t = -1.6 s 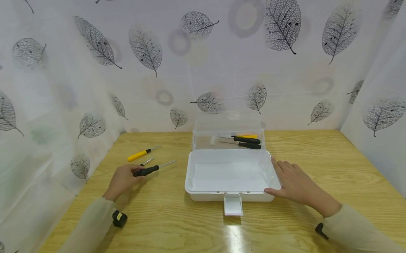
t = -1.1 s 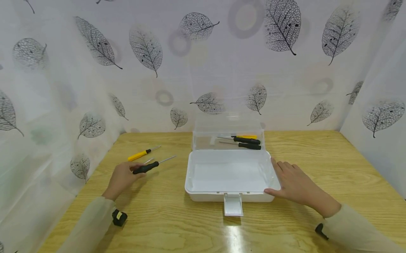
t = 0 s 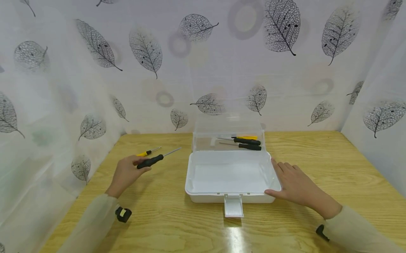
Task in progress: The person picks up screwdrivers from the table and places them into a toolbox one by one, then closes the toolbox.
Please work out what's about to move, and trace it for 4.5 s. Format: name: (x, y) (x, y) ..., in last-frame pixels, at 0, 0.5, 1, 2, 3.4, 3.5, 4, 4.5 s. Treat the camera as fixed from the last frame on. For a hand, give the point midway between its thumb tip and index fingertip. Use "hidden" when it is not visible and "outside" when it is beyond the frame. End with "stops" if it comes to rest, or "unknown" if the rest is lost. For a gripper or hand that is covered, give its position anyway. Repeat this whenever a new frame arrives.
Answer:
large black-handled screwdriver: (158, 159) (161, 155) (166, 150) (182, 144) (205, 140) (207, 140) (212, 142) (219, 144)
left hand: (148, 165) (152, 161) (158, 156) (173, 150) (195, 145) (196, 145) (202, 146) (208, 148)

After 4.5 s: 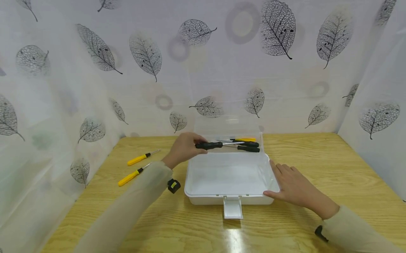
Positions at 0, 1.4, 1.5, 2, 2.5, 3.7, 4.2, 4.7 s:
large black-handled screwdriver: (218, 145) (235, 150) (235, 150) stops
left hand: (207, 149) (224, 153) stops

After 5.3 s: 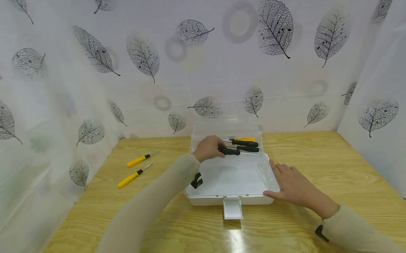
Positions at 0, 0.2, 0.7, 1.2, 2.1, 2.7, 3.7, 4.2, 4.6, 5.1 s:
left hand: (225, 153) (225, 153) (224, 152) (220, 150) (209, 144) (189, 140) (157, 148) (144, 156) (140, 159) (136, 164)

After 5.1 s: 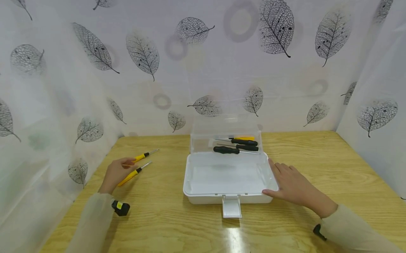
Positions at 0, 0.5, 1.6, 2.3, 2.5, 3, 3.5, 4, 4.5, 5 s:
left hand: (136, 163) (134, 166) (133, 172) (132, 173) (131, 174) (130, 176) (128, 177) (126, 179) (123, 180) (123, 181)

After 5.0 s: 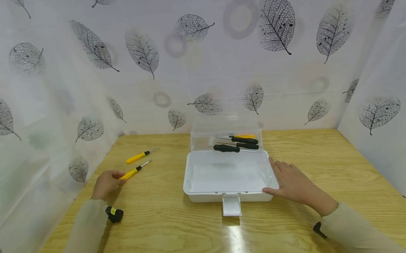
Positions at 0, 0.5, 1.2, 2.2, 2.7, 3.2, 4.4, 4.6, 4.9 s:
yellow-handled screwdriver with black collar: (134, 171) (134, 172) (135, 171) (136, 170) (136, 170) (137, 170) (139, 163) stops
left hand: (124, 179) (124, 180) (125, 180) (125, 179) (126, 178) (127, 177) (130, 170) (130, 169) (132, 167)

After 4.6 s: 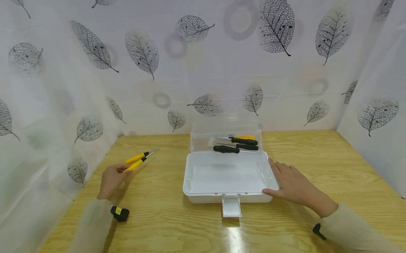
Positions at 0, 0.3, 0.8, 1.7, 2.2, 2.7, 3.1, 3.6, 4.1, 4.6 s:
yellow-handled screwdriver with black collar: (140, 162) (140, 162) (140, 160) (143, 159) (145, 157) (148, 156) (151, 155) (153, 154) (156, 154) (157, 153)
left hand: (130, 169) (131, 168) (131, 167) (133, 165) (135, 164) (138, 162) (140, 161) (143, 160) (146, 161) (147, 160)

